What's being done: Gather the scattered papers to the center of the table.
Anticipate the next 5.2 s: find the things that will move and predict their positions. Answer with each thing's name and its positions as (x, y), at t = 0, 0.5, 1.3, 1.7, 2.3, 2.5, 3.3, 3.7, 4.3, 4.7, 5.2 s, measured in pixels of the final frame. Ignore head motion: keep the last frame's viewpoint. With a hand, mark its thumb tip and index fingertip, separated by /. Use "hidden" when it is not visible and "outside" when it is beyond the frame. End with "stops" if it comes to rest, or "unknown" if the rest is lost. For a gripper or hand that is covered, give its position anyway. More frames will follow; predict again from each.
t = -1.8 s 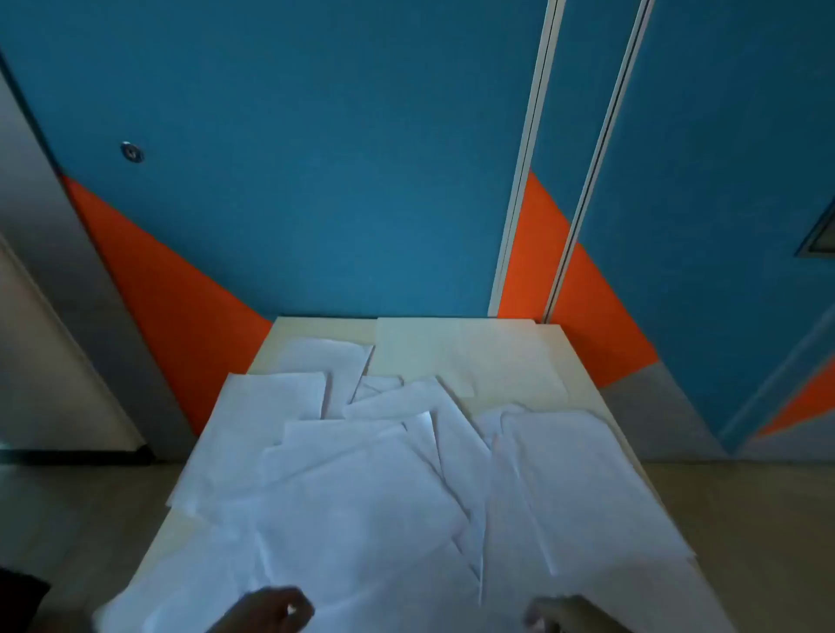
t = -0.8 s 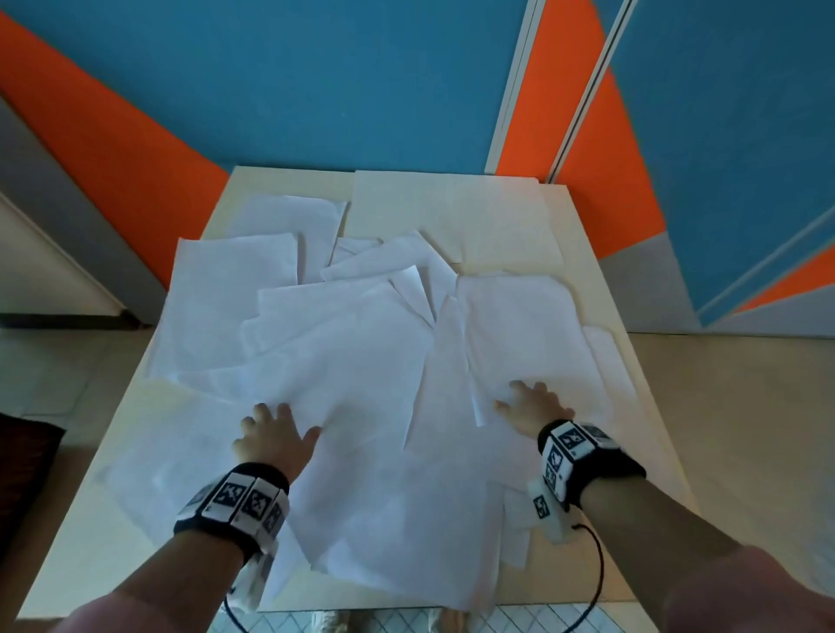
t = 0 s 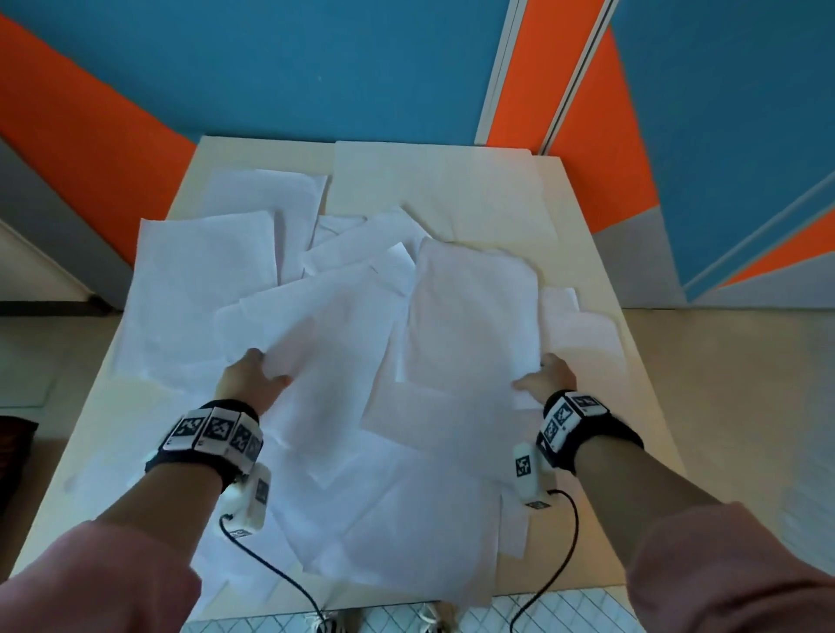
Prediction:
stack of white papers: (404, 365) (390, 372) (404, 375) (410, 372) (404, 363) (398, 362) (345, 357) (345, 359) (388, 353) (382, 351) (389, 347)
white paper sheet: hidden hidden hidden hidden hidden hidden (237, 475) (234, 478) (159, 440) (178, 452) (103, 414)
left hand: (287, 376)/(258, 363) (304, 378)/(250, 352) (289, 340)/(274, 337) (302, 354)/(293, 354) (326, 371)/(322, 377) (276, 357)/(244, 327) (210, 448)/(156, 430) (199, 407)/(174, 404) (40, 410)/(48, 409) (59, 457)/(72, 463) outside
right hand: (511, 386)/(536, 368) (471, 388)/(493, 374) (567, 409)/(603, 396) (584, 400)/(598, 401) (514, 396)/(526, 392) (544, 383)/(581, 388) (411, 376)/(431, 358) (403, 381)/(414, 369) (428, 386)/(464, 358) stops

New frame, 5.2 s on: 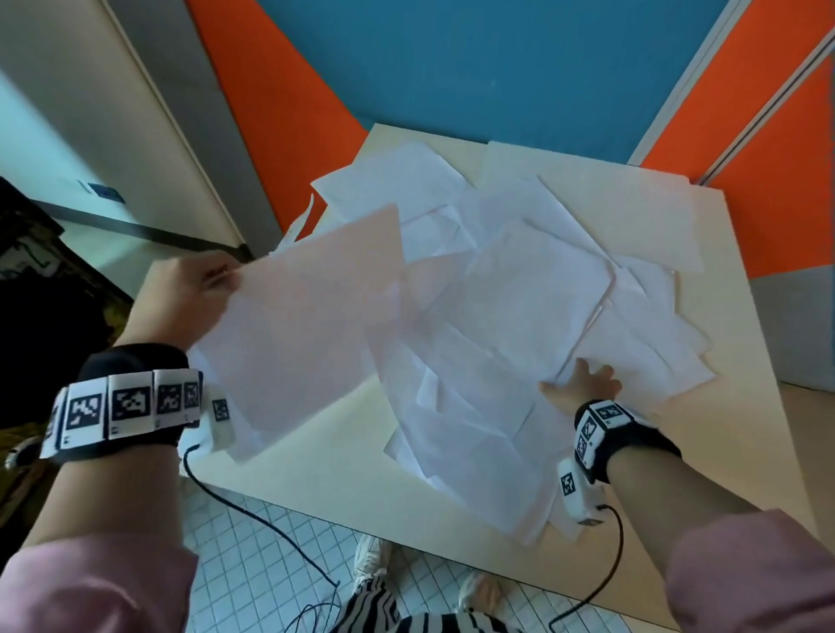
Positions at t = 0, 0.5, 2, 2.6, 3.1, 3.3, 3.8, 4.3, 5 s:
stack of white papers: (509, 339) (523, 347) (501, 328) (497, 330) (496, 327) (498, 335) (498, 334) (495, 339) (486, 338)
white paper sheet: (300, 326) (409, 240) (475, 339) (477, 337) hidden hidden hidden hidden hidden
white paper sheet: hidden (316, 169) (303, 213) (362, 241) (441, 277) (427, 256) (436, 251) (462, 283) (474, 314)
white paper sheet: (391, 180) (391, 180) (391, 180) (391, 180) (391, 180) (373, 184) (371, 192) (367, 240) (378, 271)
left hand: (232, 271)/(238, 269) (318, 246)/(324, 248) (364, 242)/(340, 229) (417, 256)/(406, 261) (472, 252)/(458, 253) (384, 231)/(378, 215) (399, 239)/(372, 218) (385, 268)/(385, 264) (362, 271)/(331, 252)
right hand: (542, 384)/(581, 367) (541, 383)/(576, 370) (486, 353)/(514, 331) (483, 355)/(512, 330) (535, 324)/(558, 317) (544, 346)/(583, 338) (540, 364)/(582, 354) (537, 368)/(580, 356) (513, 374)/(537, 353)

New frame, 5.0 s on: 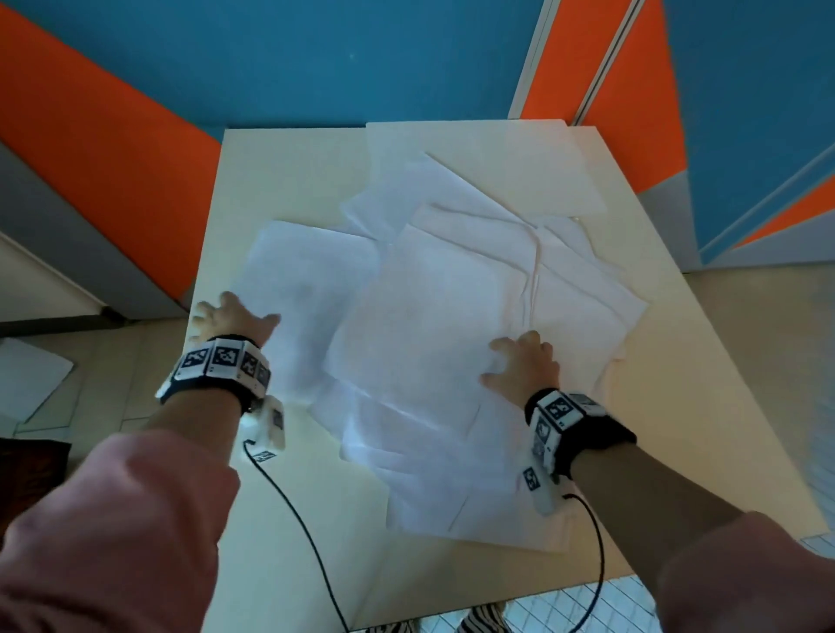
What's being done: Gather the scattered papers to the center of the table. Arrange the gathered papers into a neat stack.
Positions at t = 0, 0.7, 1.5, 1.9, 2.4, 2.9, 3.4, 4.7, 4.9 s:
stack of white papers: (444, 346) (448, 347) (456, 356) (457, 357) (447, 358) (440, 355) (437, 348) (436, 335) (434, 339)
white paper sheet: (294, 303) (324, 321) hidden hidden hidden hidden hidden hidden hidden
few white paper sheets: hidden hidden hidden hidden hidden hidden (383, 197) (340, 97) (338, 150)
left hand: (279, 317)/(230, 305) (286, 374)/(276, 360) (327, 341)/(323, 326) (361, 333)/(343, 338) (345, 332)/(329, 331) (316, 341)/(298, 322) (342, 361)/(330, 347) (312, 139)/(306, 111) (305, 208)/(302, 191)
right hand: (483, 375)/(497, 343) (580, 345)/(631, 317) (586, 318)/(612, 309) (581, 361)/(588, 363) (529, 369)/(535, 375) (557, 377)/(588, 373) (543, 358)/(559, 341) (537, 326)/(550, 322) (535, 317)/(569, 287)

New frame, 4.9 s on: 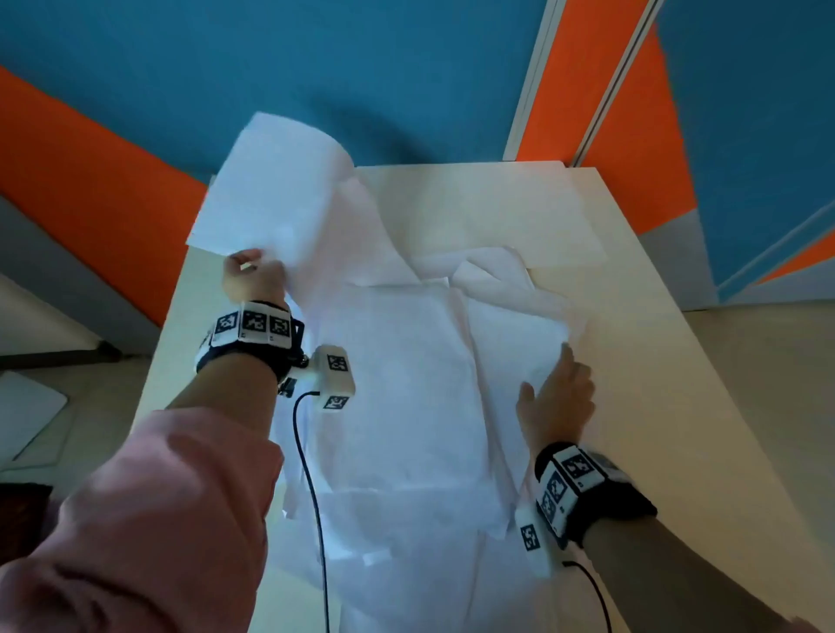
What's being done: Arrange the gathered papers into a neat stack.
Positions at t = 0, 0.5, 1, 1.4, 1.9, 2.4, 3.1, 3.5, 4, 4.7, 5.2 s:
stack of white papers: (411, 405) (415, 415) (407, 415) (419, 459) (400, 431) (414, 429) (411, 442) (413, 451) (419, 452) (430, 411) (455, 422)
few white paper sheets: (300, 209) (283, 268) (223, 152) (377, 319) (376, 458) hidden hidden hidden hidden hidden hidden
left hand: (272, 264)/(266, 248) (224, 276)/(213, 257) (78, 146)/(92, 148) (264, 246)/(272, 242) (336, 393)/(310, 367) (297, 338)/(258, 333) (272, 394)/(238, 403) (287, 417)/(240, 410) (291, 399)/(237, 358) (310, 370)/(294, 360) (285, 367)/(287, 358)
right hand: (523, 384)/(561, 351) (448, 416)/(464, 376) (448, 415)/(463, 376) (483, 386)/(483, 377) (508, 404)/(499, 390) (560, 398)/(580, 400) (575, 400)/(606, 400) (562, 403)/(584, 392) (558, 434)/(598, 431) (560, 359)/(567, 300) (605, 472)/(634, 479)

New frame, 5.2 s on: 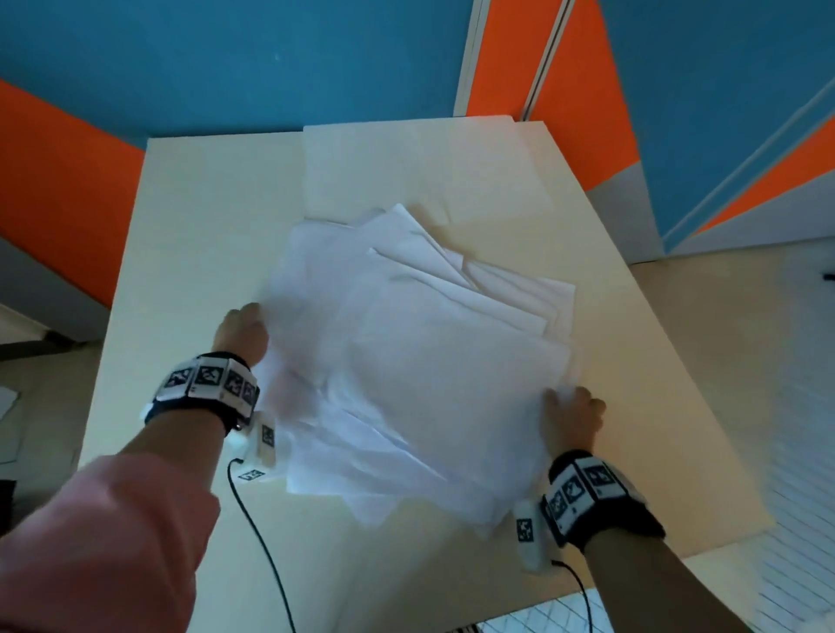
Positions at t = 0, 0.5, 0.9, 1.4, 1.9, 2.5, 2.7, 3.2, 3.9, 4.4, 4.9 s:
stack of white papers: (417, 365) (416, 362) (403, 366) (397, 373) (391, 379) (399, 374) (397, 380) (396, 375) (401, 369) (394, 351) (401, 56)
left hand: (248, 326)/(249, 319) (282, 319)/(258, 318) (308, 439)/(246, 408) (267, 409)/(283, 417) (307, 369)/(284, 377) (297, 424)/(288, 428) (284, 417)/(278, 417) (290, 411)/(284, 414) (244, 370)/(223, 353) (330, 359)/(309, 363) (299, 187)/(279, 157)
right hand: (553, 396)/(578, 401) (530, 366)/(563, 366) (459, 302)/(485, 267) (471, 324)/(494, 294) (450, 332)/(468, 328) (514, 302)/(516, 308) (516, 348)/(526, 345) (494, 335)/(497, 333) (460, 344)/(484, 341) (441, 349)/(461, 340) (483, 183)/(502, 176)

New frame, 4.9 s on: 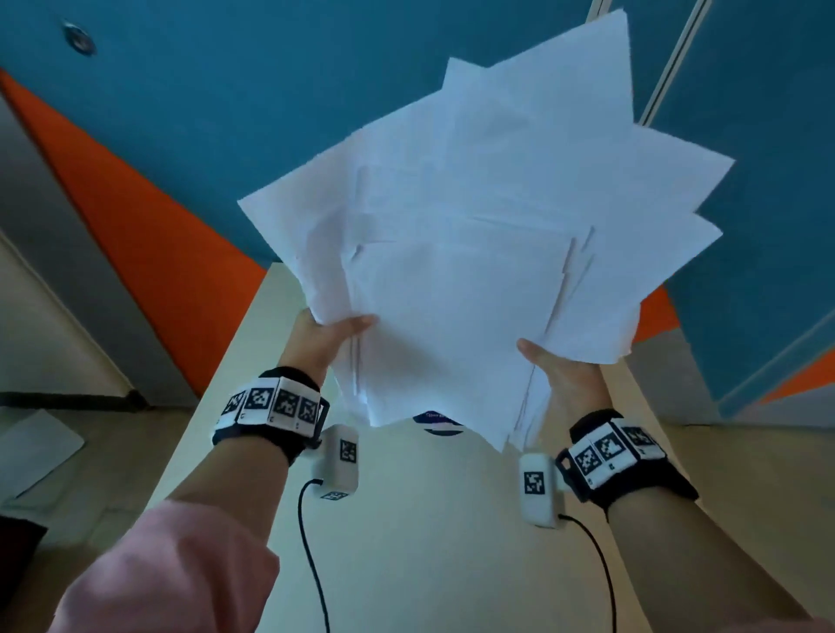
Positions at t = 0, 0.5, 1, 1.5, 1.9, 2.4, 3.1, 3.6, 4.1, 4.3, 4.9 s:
stack of white papers: (463, 255) (437, 313) (430, 337) (434, 332) (432, 339) (436, 339) (436, 353) (432, 345) (426, 342) (427, 337) (400, 371)
left hand: (377, 325)/(369, 305) (354, 346)/(341, 317) (359, 351)/(350, 332) (369, 329)/(352, 338) (375, 360)/(361, 339) (382, 353)/(371, 315) (375, 349)/(369, 331) (375, 349)/(363, 319) (366, 361)/(364, 323) (355, 328)/(372, 325) (351, 365)/(343, 360)
right hand: (514, 341)/(530, 337) (486, 378)/(502, 347) (498, 379)/(512, 343) (497, 373)/(511, 341) (497, 380)/(514, 340) (566, 364)/(569, 368) (535, 332)/(527, 313) (495, 360)/(507, 340) (485, 374)/(489, 347) (488, 353)/(497, 346) (489, 316)/(483, 319)

